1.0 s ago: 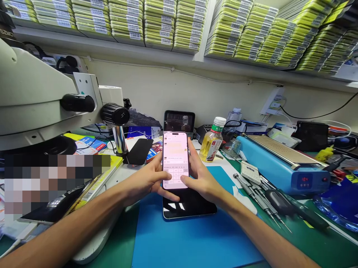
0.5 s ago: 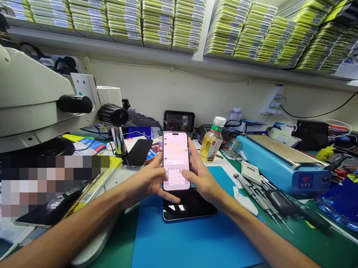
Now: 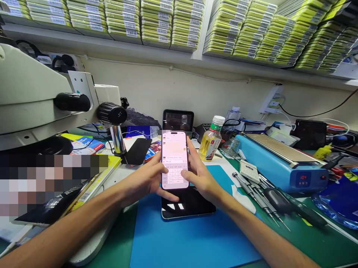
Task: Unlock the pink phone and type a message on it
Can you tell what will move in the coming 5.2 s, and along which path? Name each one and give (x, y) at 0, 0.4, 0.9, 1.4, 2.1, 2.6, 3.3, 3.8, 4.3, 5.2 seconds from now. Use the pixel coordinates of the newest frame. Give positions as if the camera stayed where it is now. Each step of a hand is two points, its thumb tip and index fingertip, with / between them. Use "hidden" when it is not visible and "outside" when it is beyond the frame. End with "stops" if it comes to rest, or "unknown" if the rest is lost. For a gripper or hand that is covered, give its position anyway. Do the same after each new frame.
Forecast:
pink smartphone: (175, 159) (175, 160) (175, 160) (174, 160) (171, 160) (173, 157) (172, 156) (170, 155) (164, 159) (181, 152)
left hand: (171, 170)/(174, 147) (171, 177)/(173, 145) (169, 172)/(170, 145) (169, 165)/(182, 159) (174, 165)/(172, 149) (166, 152)/(180, 153) (164, 147)/(178, 145) (161, 148)/(172, 147) (169, 172)/(165, 153) (179, 152)/(180, 145)
right hand: (180, 170)/(189, 138) (177, 174)/(188, 137) (176, 175)/(188, 137) (181, 178)/(187, 139) (183, 178)/(185, 138) (178, 173)/(185, 137) (186, 153)/(180, 141) (180, 162)/(178, 145) (193, 150)/(185, 144) (197, 159)/(200, 140)

